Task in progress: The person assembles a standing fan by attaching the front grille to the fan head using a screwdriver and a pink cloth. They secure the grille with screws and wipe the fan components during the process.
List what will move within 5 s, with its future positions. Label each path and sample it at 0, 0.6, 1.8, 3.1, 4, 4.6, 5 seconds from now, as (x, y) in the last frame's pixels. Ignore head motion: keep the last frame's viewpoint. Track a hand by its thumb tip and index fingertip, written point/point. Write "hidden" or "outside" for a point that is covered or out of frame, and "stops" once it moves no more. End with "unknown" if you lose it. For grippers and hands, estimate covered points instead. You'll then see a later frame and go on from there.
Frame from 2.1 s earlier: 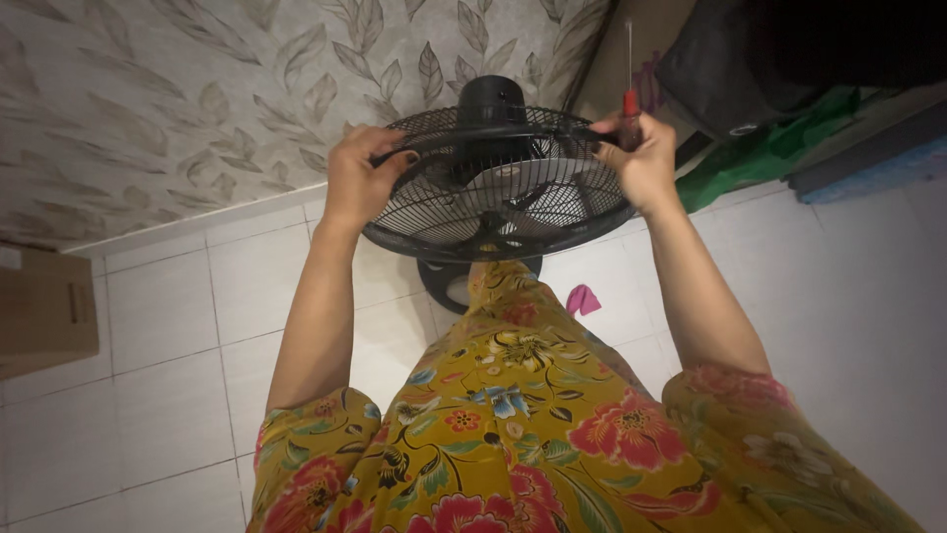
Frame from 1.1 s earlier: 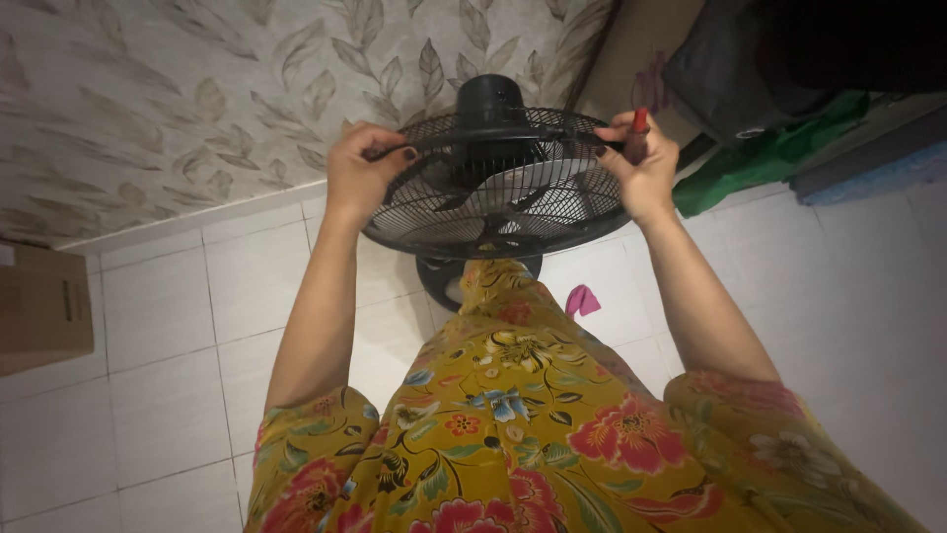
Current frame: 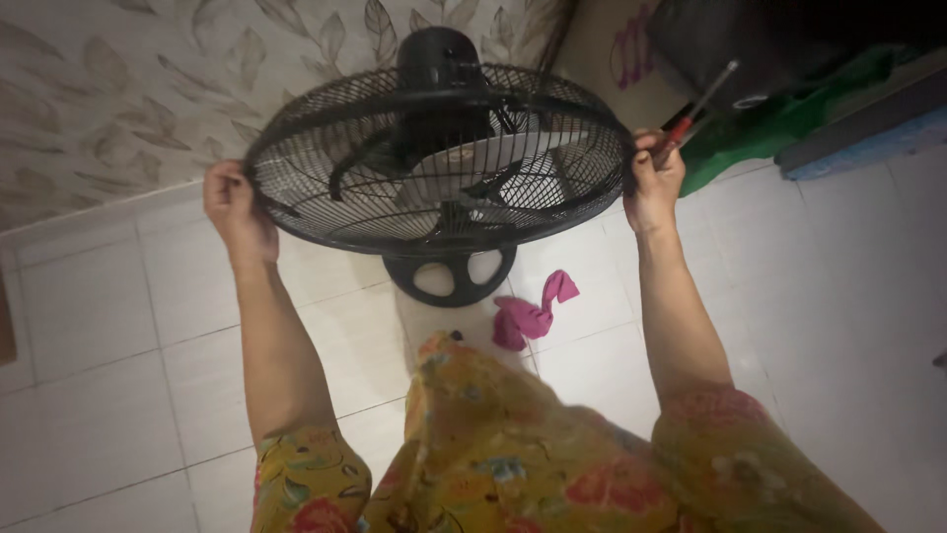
red-handled screwdriver: (685, 126) (669, 150) hidden (607, 148) (423, 231) (408, 225) (410, 231)
black standing fan: (444, 166) (430, 139) (450, 127) (403, 170) (362, 252) stops
left hand: (244, 175)/(241, 175) (261, 206)/(277, 184) (408, 209)/(426, 193) (195, 216)/(190, 208) (335, 252)/(322, 232) (327, 247)/(314, 226) (328, 247)/(317, 224)
right hand: (641, 156)/(643, 147) (634, 132)/(631, 122) (578, 144)/(562, 134) (590, 174)/(607, 162) (458, 242)/(456, 224) (448, 229)/(441, 219) (455, 244)/(454, 224)

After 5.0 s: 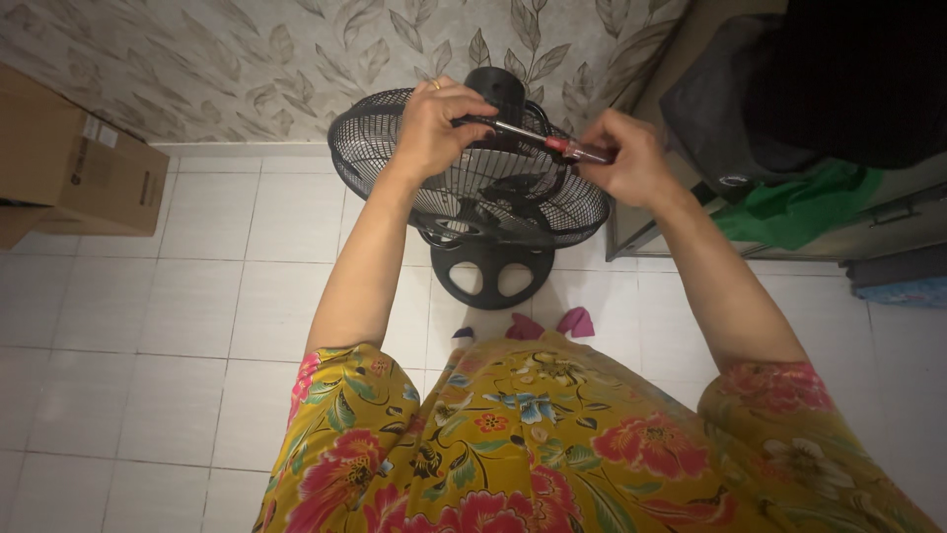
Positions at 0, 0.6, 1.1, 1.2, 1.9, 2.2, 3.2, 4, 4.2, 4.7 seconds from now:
left hand: (490, 134)/(492, 111) (490, 136)/(492, 115) (490, 136)/(491, 114) (490, 136)/(491, 114) (490, 132)/(492, 113) (490, 131)/(492, 111) (488, 139)/(499, 91) (479, 134)/(484, 54) stops

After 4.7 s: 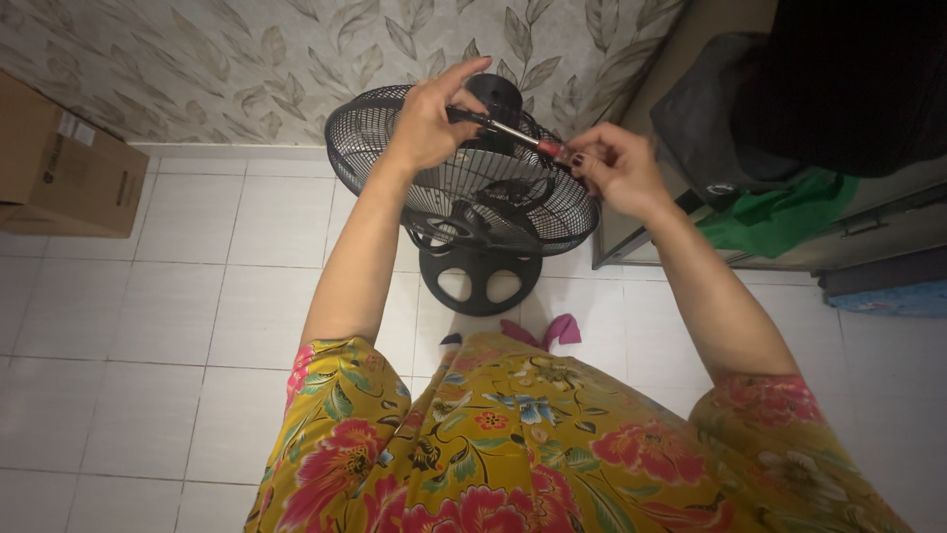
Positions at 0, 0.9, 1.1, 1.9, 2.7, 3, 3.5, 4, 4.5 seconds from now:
red-handled screwdriver: (545, 147) (546, 146) (551, 141) (543, 145) (539, 133) (541, 132) (570, 114) (645, 134) (583, 124)
black standing fan: (468, 182) (467, 181) (468, 182) (467, 181) (462, 180) (463, 177) (481, 174) (501, 166) (514, 153)
left hand: (480, 133)/(488, 58) (478, 132)/(487, 58) (483, 133)/(490, 59) (480, 131)/(490, 58) (475, 126)/(484, 56) (476, 125)/(485, 56) (437, 114)/(436, 82) (394, 94)/(397, 76) (489, 108)/(484, 63)
right hand: (578, 159)/(574, 145) (577, 168)/(578, 147) (585, 166)/(589, 144) (572, 156)/(567, 145) (564, 146)/(561, 134) (566, 135)/(556, 127) (562, 145)/(575, 123) (619, 150)/(629, 143) (580, 146)/(595, 94)

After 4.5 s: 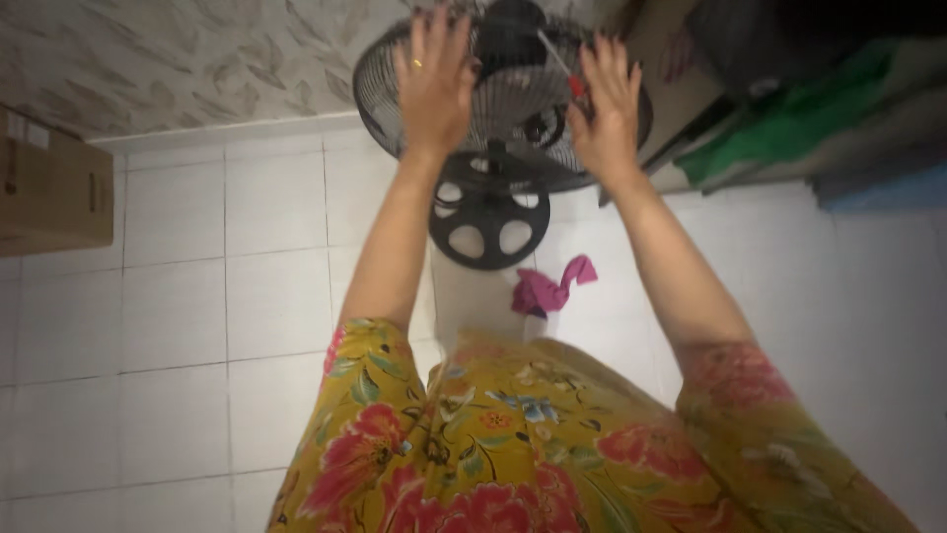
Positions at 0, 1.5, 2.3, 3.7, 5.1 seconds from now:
red-handled screwdriver: (574, 83) (568, 226) (573, 47) outside (393, 18)
pink cloth: (547, 289) (626, 282) (655, 43) outside outside
black standing fan: (500, 118) outside stops
left hand: (473, 70)/(465, 19) (565, 237)/(571, 232) (597, 70)/(588, 65) outside (415, 13)/(421, 7)
right hand: (572, 107)/(587, 49) (611, 315)/(631, 280) (605, 128)/(625, 77) (610, 2)/outside outside

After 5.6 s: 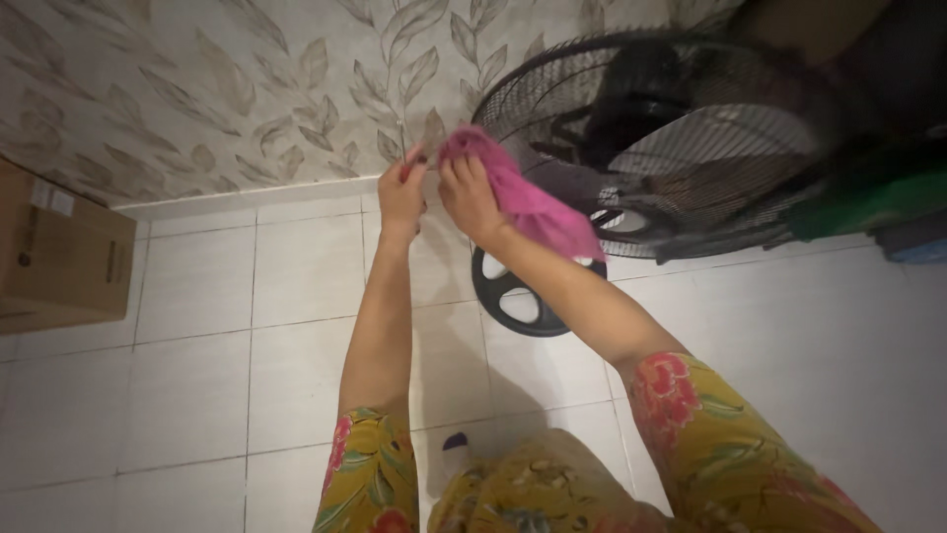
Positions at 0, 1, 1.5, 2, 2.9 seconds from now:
red-handled screwdriver: (405, 170) (409, 150) (395, 179) (571, 284) (580, 366)
pink cloth: (515, 192) (617, 259) (534, 270) (583, 306) (609, 451)
left hand: (422, 164)/(422, 147) (428, 132)/(431, 132) (418, 166)/(419, 167) (583, 286)/(575, 289) (609, 370)/(605, 351)
right hand: (449, 193)/(453, 177) (680, 225)/(664, 202) (566, 249)/(555, 239) (597, 278)/(591, 261) (851, 385)/(855, 379)

